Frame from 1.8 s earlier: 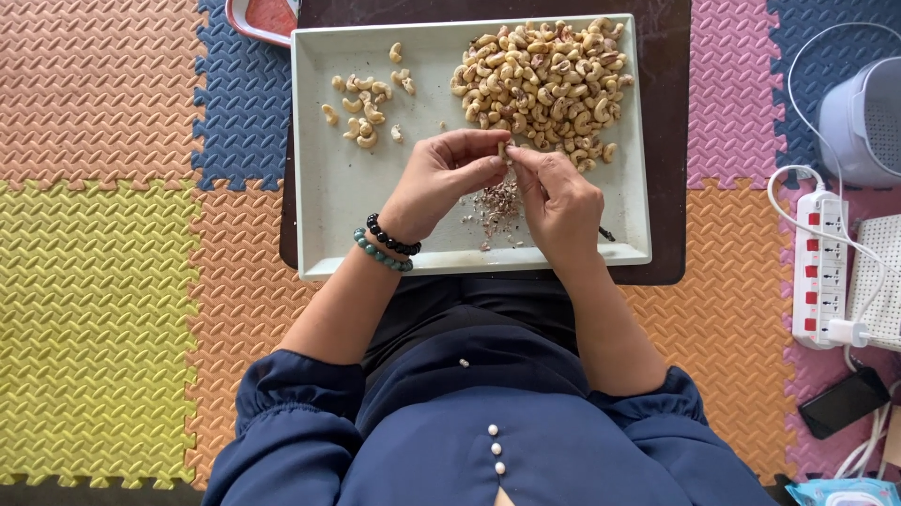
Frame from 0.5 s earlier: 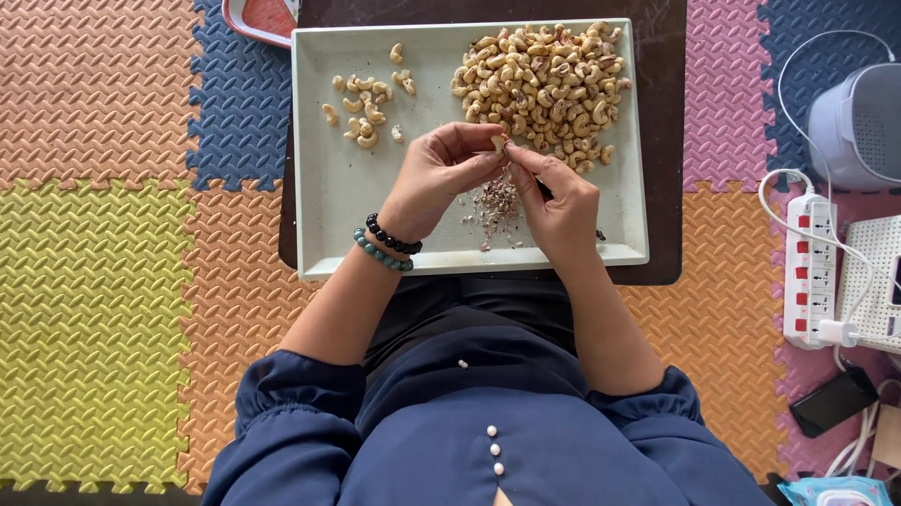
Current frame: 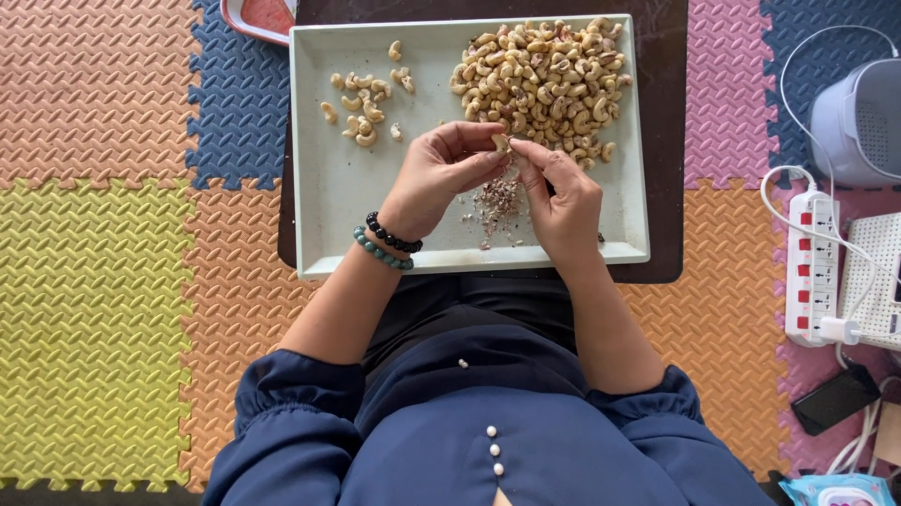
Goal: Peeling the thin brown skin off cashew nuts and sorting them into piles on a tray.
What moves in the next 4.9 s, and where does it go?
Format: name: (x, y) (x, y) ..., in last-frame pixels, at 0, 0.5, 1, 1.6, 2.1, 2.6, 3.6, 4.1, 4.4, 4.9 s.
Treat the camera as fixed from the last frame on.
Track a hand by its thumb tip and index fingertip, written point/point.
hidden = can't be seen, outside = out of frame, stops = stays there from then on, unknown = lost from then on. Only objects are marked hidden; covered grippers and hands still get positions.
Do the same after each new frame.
small black-handled peeling knife: (550, 188) (550, 190) (546, 188) (556, 187) (548, 187) (552, 188) (553, 185) (558, 191) (552, 186) (573, 183)
cashew nut: (500, 142) (498, 144) (500, 146) (500, 149) (503, 147) (501, 148) (505, 145) (503, 145) (507, 138) (448, 126)
left hand: (498, 154)/(498, 128) (498, 154)/(495, 127) (504, 164)/(498, 132) (501, 163)/(496, 136) (501, 165)/(499, 133) (507, 166)/(501, 136) (497, 151)/(498, 135) (493, 140)/(500, 151) (495, 139)/(503, 136) (423, 96)/(415, 70)
right hand: (519, 157)/(509, 144) (520, 158)/(507, 145) (514, 159)/(506, 133) (509, 166)/(506, 144) (509, 171)/(514, 141) (515, 161)/(509, 145) (521, 157)/(520, 135) (516, 158)/(505, 141) (521, 160)/(519, 137) (543, 153)/(552, 131)

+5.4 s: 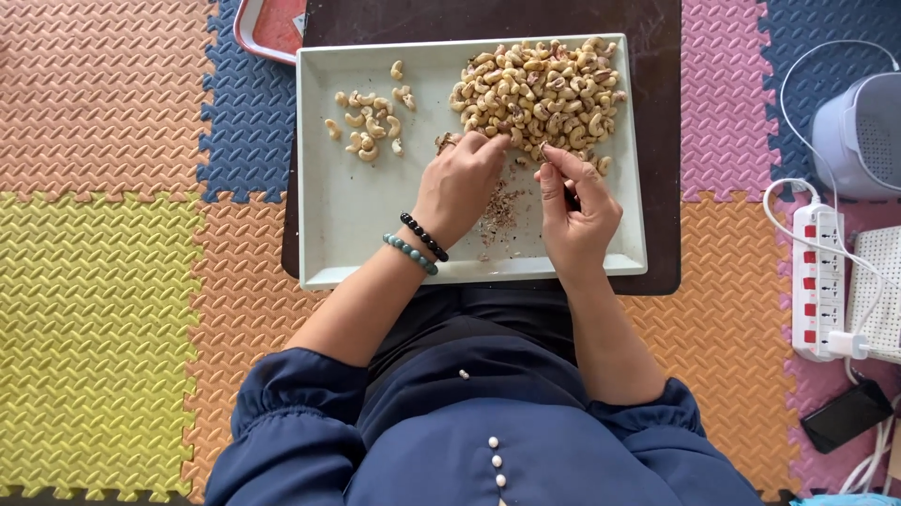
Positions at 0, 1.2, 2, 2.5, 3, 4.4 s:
small black-handled peeling knife: (570, 195) (550, 202) (545, 200) (545, 197) (552, 196) (559, 205)
left hand: (502, 152)/(506, 138) (494, 156)/(501, 150) (492, 151)/(502, 139) (491, 153)/(502, 145) (484, 143)/(490, 135) (504, 173)/(509, 157)
right hand: (545, 167)/(546, 149) (512, 181)/(508, 171) (509, 180)/(511, 161) (508, 174)/(502, 162) (524, 166)/(513, 152) (519, 172)/(514, 159)

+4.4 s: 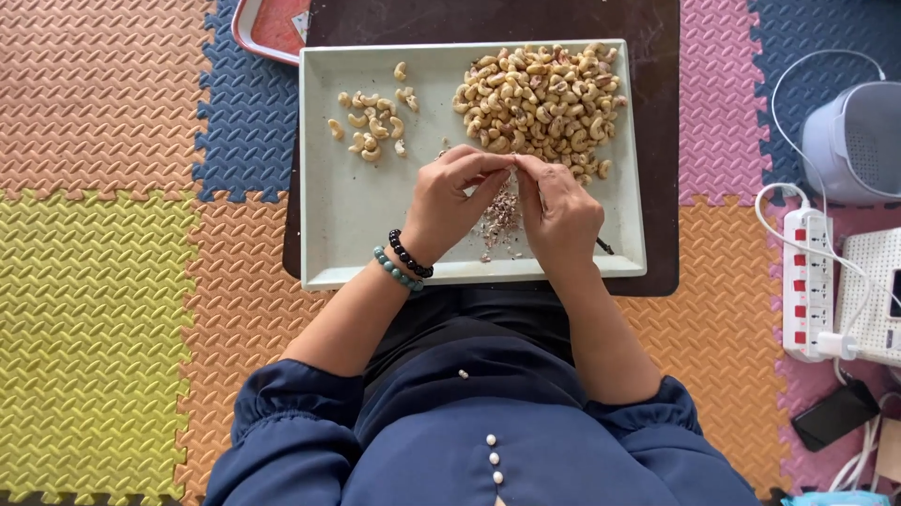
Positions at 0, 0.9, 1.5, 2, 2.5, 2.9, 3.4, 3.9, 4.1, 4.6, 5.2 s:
cashew nut: (510, 164) (508, 149) (509, 157) (460, 133) (416, 112) stops
left hand: (504, 171)/(510, 156) (490, 151)/(501, 146) (497, 159)/(510, 154) (427, 114)/(420, 82) (473, 138)/(476, 126) (480, 148)/(479, 118) (494, 149)/(492, 136) (495, 150)/(505, 144) (500, 148)/(504, 126) (499, 156)/(508, 132) (497, 157)/(505, 137)
right hand: (519, 170)/(514, 158) (528, 162)/(524, 146) (523, 166)/(519, 149) (533, 162)/(525, 149) (529, 161)/(522, 148) (536, 158)/(532, 139) (539, 158)/(535, 141) (519, 168)/(518, 146) (517, 171)/(515, 148) (516, 173)/(514, 153) (512, 174)/(508, 160)

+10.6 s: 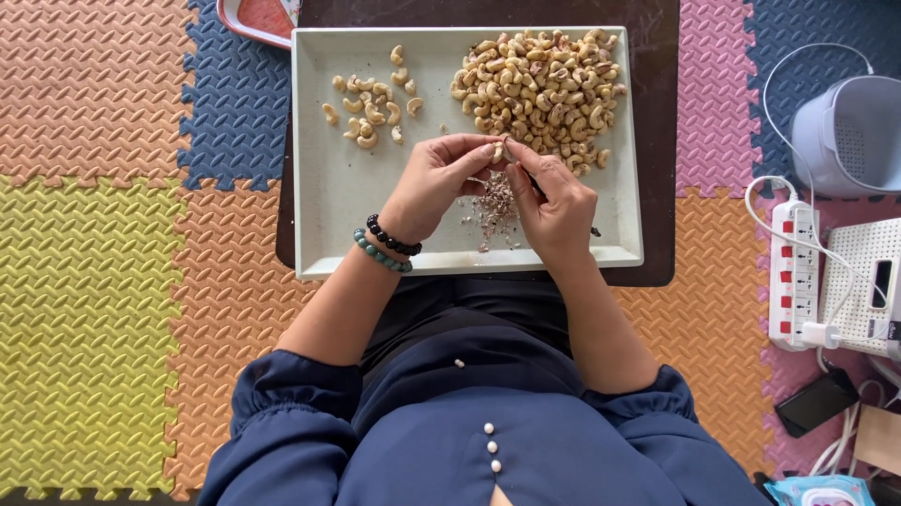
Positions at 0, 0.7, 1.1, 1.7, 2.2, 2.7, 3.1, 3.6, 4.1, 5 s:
left hand: (491, 145)/(498, 137) (493, 151)/(500, 143) (499, 159)/(508, 134) (494, 159)/(507, 140) (498, 165)/(505, 138) stops

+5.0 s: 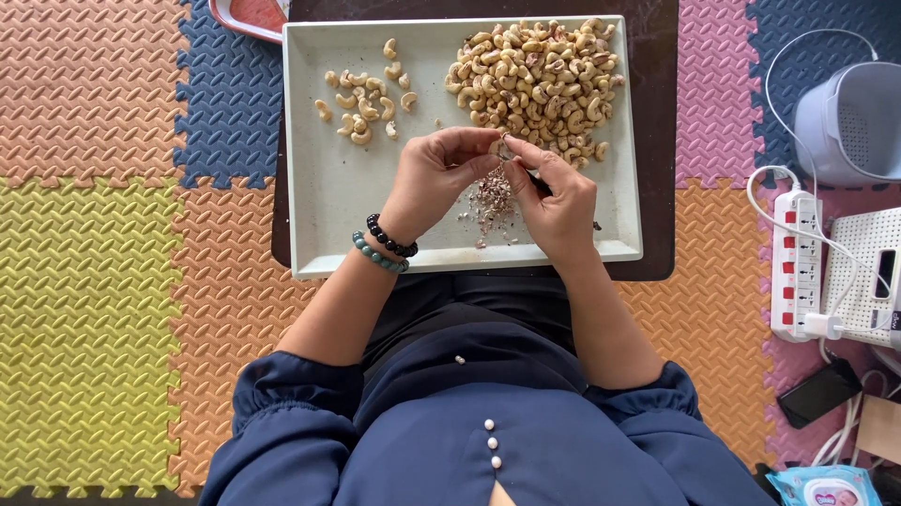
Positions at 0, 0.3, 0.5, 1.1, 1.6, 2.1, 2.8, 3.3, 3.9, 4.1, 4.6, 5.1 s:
small black-handled peeling knife: (543, 186) (543, 186) (547, 187) (546, 185) (543, 186) (544, 187) (540, 186) (565, 178) (550, 185) stops
right hand: (507, 164)/(507, 142) (506, 163)/(504, 150) (512, 155)/(504, 147) (511, 155)/(507, 145) (509, 156)/(504, 144) (511, 157)/(502, 146) (506, 157)/(501, 144) (541, 145)/(543, 124) (514, 157)/(515, 139) stops

